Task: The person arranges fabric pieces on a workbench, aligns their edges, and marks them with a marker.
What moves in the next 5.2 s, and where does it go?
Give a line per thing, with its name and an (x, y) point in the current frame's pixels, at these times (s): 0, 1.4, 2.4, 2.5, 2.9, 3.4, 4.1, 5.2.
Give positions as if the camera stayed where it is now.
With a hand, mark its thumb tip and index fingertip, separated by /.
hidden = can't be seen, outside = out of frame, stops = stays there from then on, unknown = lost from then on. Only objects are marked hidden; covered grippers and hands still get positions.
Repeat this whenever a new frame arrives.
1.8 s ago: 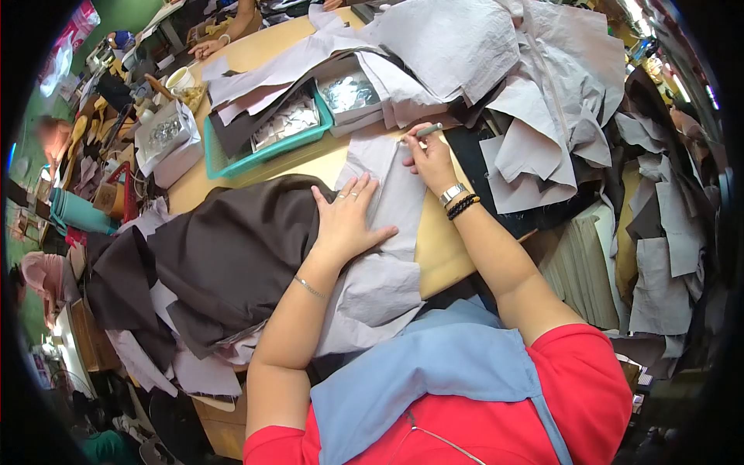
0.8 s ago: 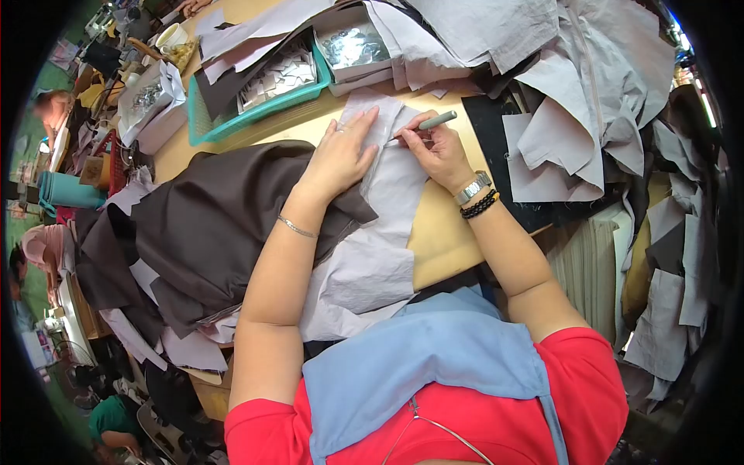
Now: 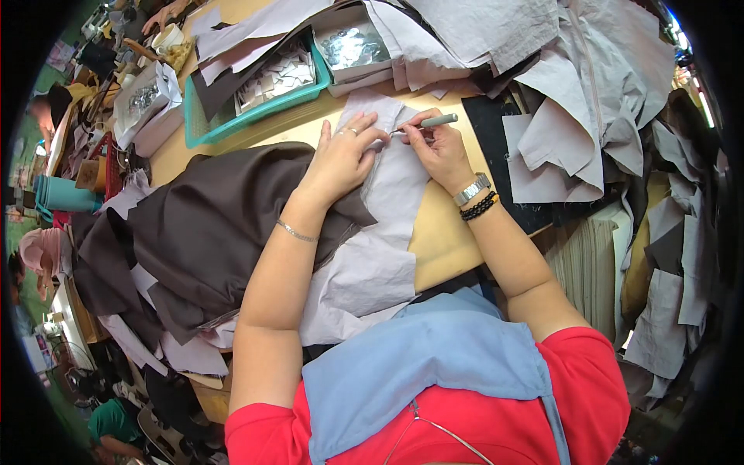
grey marker pen: (428, 123) (407, 102) hidden hidden hidden hidden hidden hidden
dark brown and pale lilac fabric piece: (267, 221) (264, 221) (264, 222) (263, 223) (260, 220) (253, 220) (255, 228) (261, 239)
left hand: (370, 151)/(381, 137) (383, 137)/(397, 108) (386, 138)/(398, 117) (385, 140)/(395, 124) (373, 154)/(385, 142) (363, 178)/(377, 168) (351, 215)/(365, 205) (343, 238)/(365, 224)
right hand: (408, 129)/(409, 126) (424, 122)/(431, 112) (428, 123)/(422, 110) (417, 125)/(408, 114) (414, 129)/(402, 117) (409, 140)/(393, 133) (409, 157)/(388, 150) (404, 192)/(378, 182)

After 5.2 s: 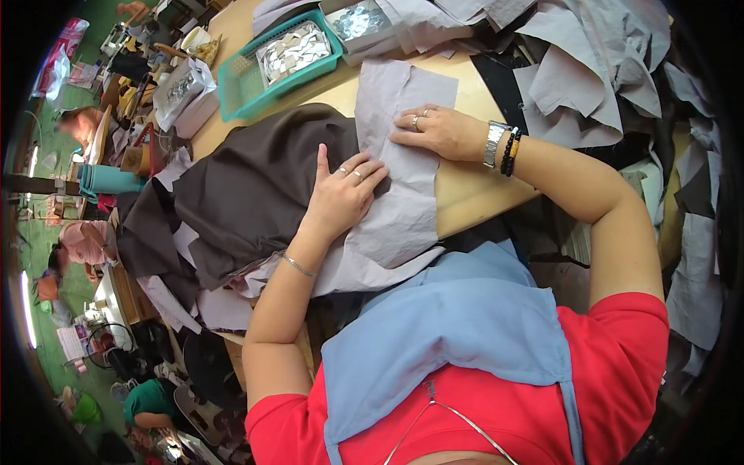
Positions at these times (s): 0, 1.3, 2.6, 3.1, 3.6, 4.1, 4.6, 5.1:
dark brown and pale lilac fabric piece: (291, 192) (293, 188) (294, 192) (277, 226) (277, 226) (291, 200) stops
left hand: (365, 187)/(384, 172) (364, 186)/(382, 170) (364, 189)/(381, 171) (266, 152)/(258, 134) (192, 138)/(172, 136) (393, 182)/(376, 151) (378, 177)/(365, 169) (390, 176)/(387, 174)
right hand: (420, 142)/(396, 134) (425, 97)/(413, 77) (415, 106)/(411, 85) (412, 98)/(405, 66) (412, 96)/(407, 67) (404, 151)/(396, 136) (404, 136)/(398, 128) (381, 226)/(375, 178)

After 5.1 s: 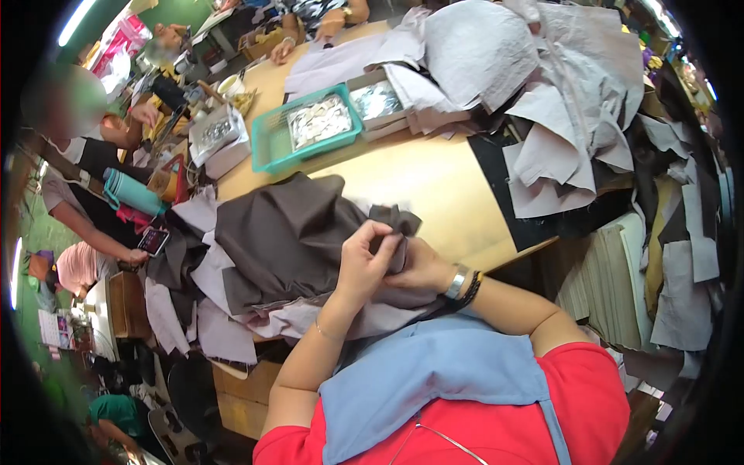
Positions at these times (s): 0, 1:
dark brown and pale lilac fabric piece: (314, 244) (573, 97)
left hand: (394, 237)/(391, 235) (322, 234)/(302, 213)
right hand: (383, 279)/(380, 239) (506, 147)/(508, 126)

